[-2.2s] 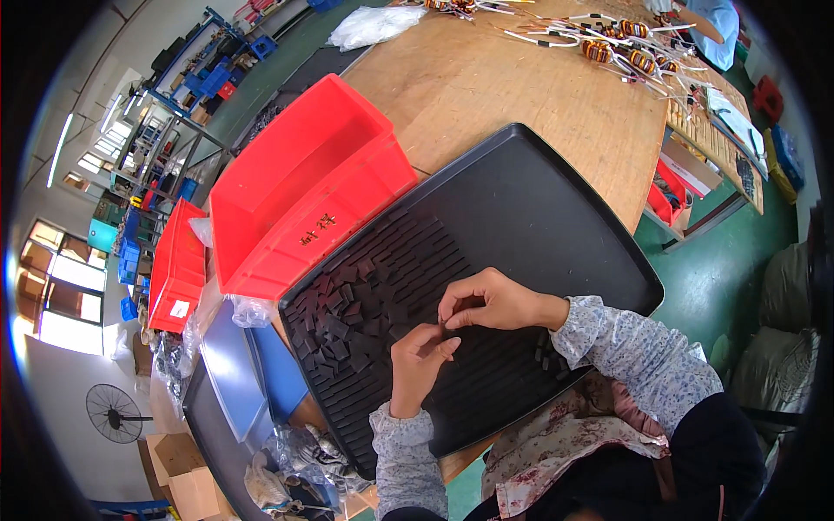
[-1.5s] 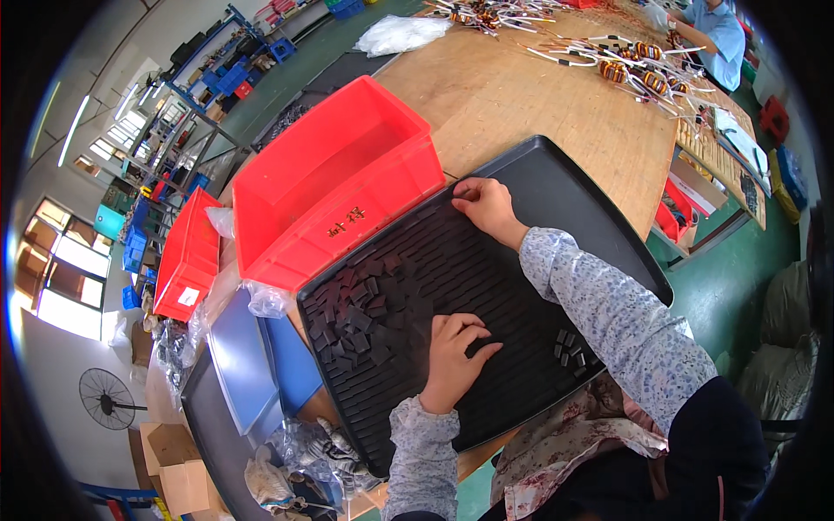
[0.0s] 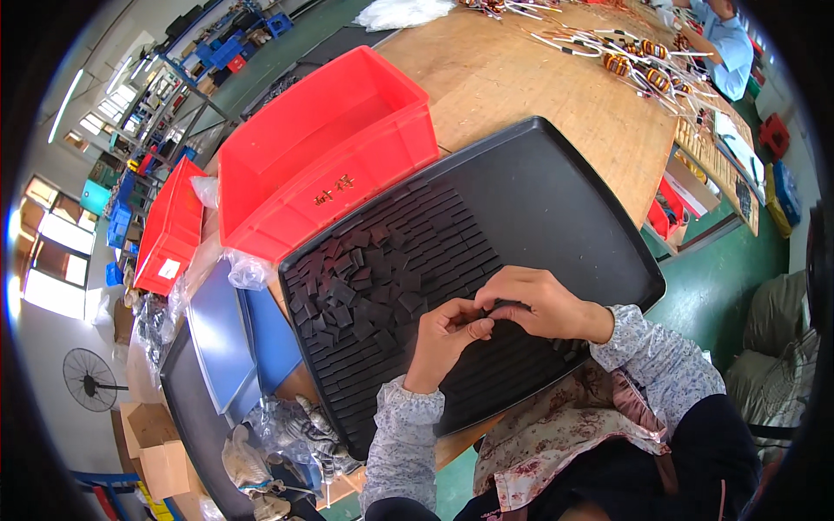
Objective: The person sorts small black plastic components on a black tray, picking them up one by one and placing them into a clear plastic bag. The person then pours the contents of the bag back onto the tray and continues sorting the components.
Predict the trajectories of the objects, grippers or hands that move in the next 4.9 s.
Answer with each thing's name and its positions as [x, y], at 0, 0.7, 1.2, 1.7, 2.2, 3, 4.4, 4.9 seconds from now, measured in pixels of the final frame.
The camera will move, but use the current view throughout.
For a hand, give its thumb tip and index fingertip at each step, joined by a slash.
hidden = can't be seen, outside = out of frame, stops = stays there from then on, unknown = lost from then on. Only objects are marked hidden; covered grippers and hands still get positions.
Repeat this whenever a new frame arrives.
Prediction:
small black plastic case: [483, 317] [442, 180] hidden hidden hidden hidden hidden hidden
small black plastic case: hidden hidden [472, 315] [530, 340] [541, 354] [540, 354] hidden hidden
left hand: [488, 322]/[485, 307] [419, 291]/[417, 281] [467, 306]/[466, 308] [537, 350]/[526, 341] [547, 365]/[547, 343] [540, 368]/[541, 349] [560, 362]/[559, 343] [543, 351]/[553, 334]
right hand: [497, 310]/[485, 302] [441, 183]/[444, 172] [568, 327]/[563, 309] [576, 328]/[572, 313] [565, 368]/[563, 353] [570, 356]/[551, 349] [566, 343]/[559, 322] [572, 338]/[569, 324]

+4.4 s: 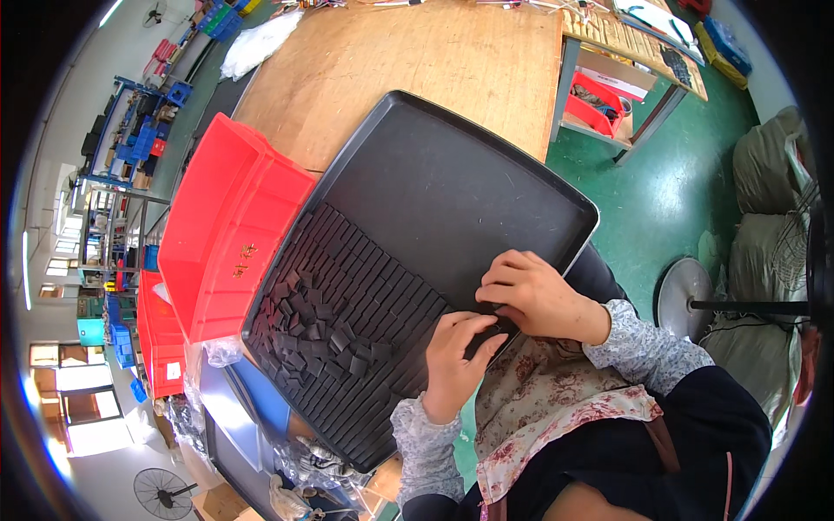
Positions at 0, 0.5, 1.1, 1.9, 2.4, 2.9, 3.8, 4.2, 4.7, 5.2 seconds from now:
small black plastic case: hidden hidden [392, 404] [387, 343] [461, 338] [464, 333] hidden hidden hidden hidden
small black plastic case: hidden hidden hidden hidden hidden hidden [443, 338] [463, 342] [473, 343] hidden
left hand: [501, 336]/[490, 318] [478, 331]/[479, 312] [409, 404]/[390, 395] [386, 348]/[381, 356] [466, 343]/[453, 314] [462, 344]/[444, 311] [447, 341]/[433, 337] [469, 349]/[465, 334] [477, 352]/[474, 335] [401, 337]/[389, 321]
right hand: [506, 311]/[484, 297] [505, 308]/[492, 298] [519, 326]/[505, 326] [518, 296]/[497, 290] [491, 304]/[485, 295] [480, 328]/[478, 321] [517, 311]/[501, 304] [523, 311]/[507, 304] [481, 332]/[481, 324] [494, 307]/[497, 302]

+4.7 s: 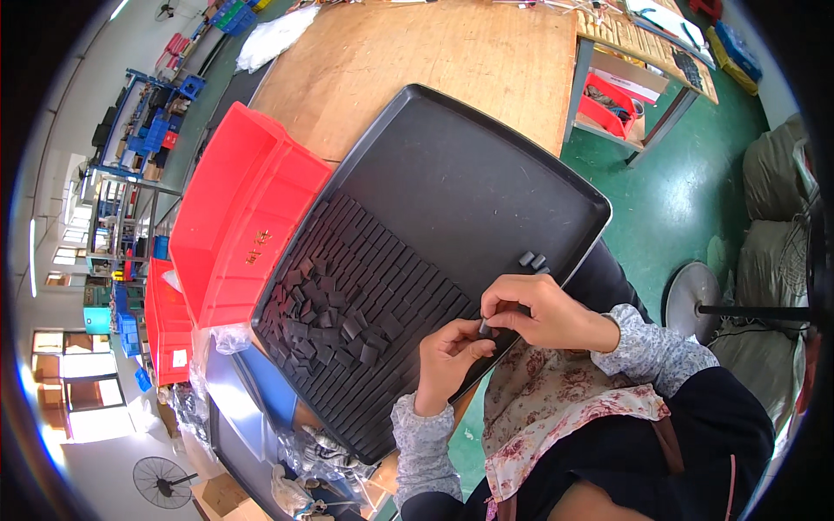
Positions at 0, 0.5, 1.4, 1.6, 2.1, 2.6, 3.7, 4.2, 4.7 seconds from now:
left hand: [488, 344]/[486, 326] [413, 327]/[401, 311] [478, 340]/[469, 324] [477, 340]/[471, 327] [480, 345]/[473, 329] [471, 346]/[463, 326] [477, 336]/[462, 336] [486, 340]/[476, 329] [465, 339]/[455, 319]
right hand: [494, 323]/[494, 314] [506, 299]/[510, 293] [520, 270]/[513, 255] [517, 275]/[508, 266] [484, 331]/[481, 322] [484, 326]/[473, 317] [514, 280]/[511, 270] [478, 325]/[477, 318] [485, 318]/[486, 310]

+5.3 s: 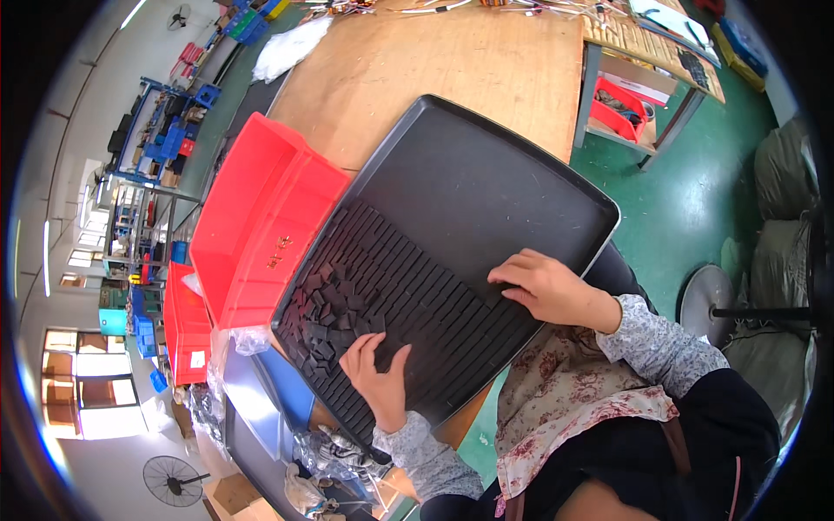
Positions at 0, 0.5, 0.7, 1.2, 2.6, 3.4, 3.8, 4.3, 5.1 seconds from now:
small black plastic case: hidden hidden [455, 324] [479, 325] hidden hidden hidden hidden hidden
small black plastic case: hidden hidden hidden hidden [420, 342] [481, 318] [490, 301] hidden hidden
left hand: [407, 348]/[388, 340] [416, 347]/[411, 345] [454, 329]/[452, 330] [492, 332]/[481, 324] [411, 328]/[413, 329] [487, 326]/[474, 297] [469, 336]/[459, 313] [468, 334]/[460, 327] [484, 342]/[479, 330]
right hand: [509, 293]/[500, 284] [534, 270]/[528, 259] [542, 267]/[537, 254] [488, 316]/[487, 308] [545, 306]/[544, 296] [487, 310]/[488, 307] [493, 303]/[498, 295] [495, 297]/[501, 291] [488, 333]/[487, 327]

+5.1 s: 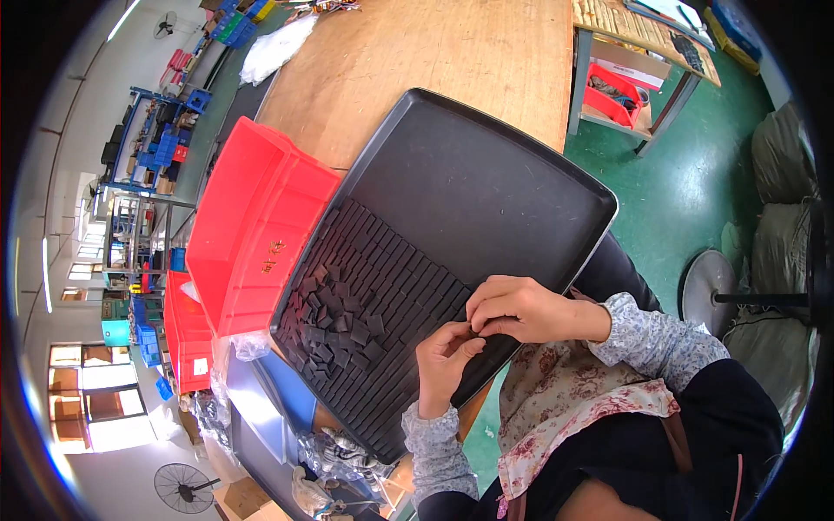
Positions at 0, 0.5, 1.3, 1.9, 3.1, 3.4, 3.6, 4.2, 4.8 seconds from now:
clear plastic bag of small dark components: [328, 458] [328, 458] [328, 458] [328, 458] [328, 458] [331, 466] [323, 474] [386, 372] [524, 213]
left hand: [482, 339]/[477, 327] [465, 349]/[460, 327] [320, 449]/[303, 452] [309, 445]/[301, 449] [313, 436]/[300, 439] [309, 453]/[302, 459] [299, 463]/[296, 471] [338, 382]/[352, 384] [518, 266]/[498, 229]
right hand: [486, 331]/[484, 325] [472, 266]/[470, 258] [478, 281]/[472, 272] [477, 284]/[470, 274] [479, 288]/[471, 277] [480, 289]/[471, 278] [480, 284]/[470, 272] [467, 337]/[428, 305] [531, 201]/[530, 165]

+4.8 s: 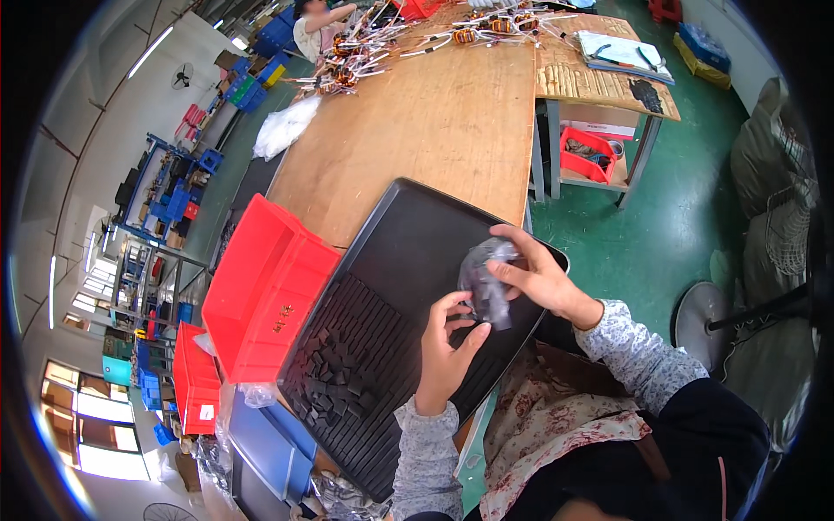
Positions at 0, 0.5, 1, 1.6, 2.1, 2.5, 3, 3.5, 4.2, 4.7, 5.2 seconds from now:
clear plastic bag of small dark components: [487, 280] [467, 291] [473, 295] [493, 312] [493, 320] [497, 318] [490, 321] [490, 325] [486, 297] [473, 289] [455, 280]
left hand: [481, 323]/[464, 294] [458, 306]/[464, 313] [463, 311]/[470, 319] [479, 310]/[482, 336] [479, 341]/[470, 361] [498, 327]/[471, 336] [485, 337]/[467, 355] [454, 339]/[439, 344] [472, 284]/[455, 295] [437, 297]/[434, 313] [429, 299]/[412, 282]
right hand: [490, 270]/[491, 239] [477, 279]/[485, 263] [473, 294]/[495, 320] [491, 307]/[514, 332] [513, 312]/[535, 335] [499, 313]/[517, 329] [489, 331]/[517, 337] [523, 308]/[539, 313] [492, 276]/[490, 250] [480, 254]/[495, 253] [501, 304]/[473, 230]

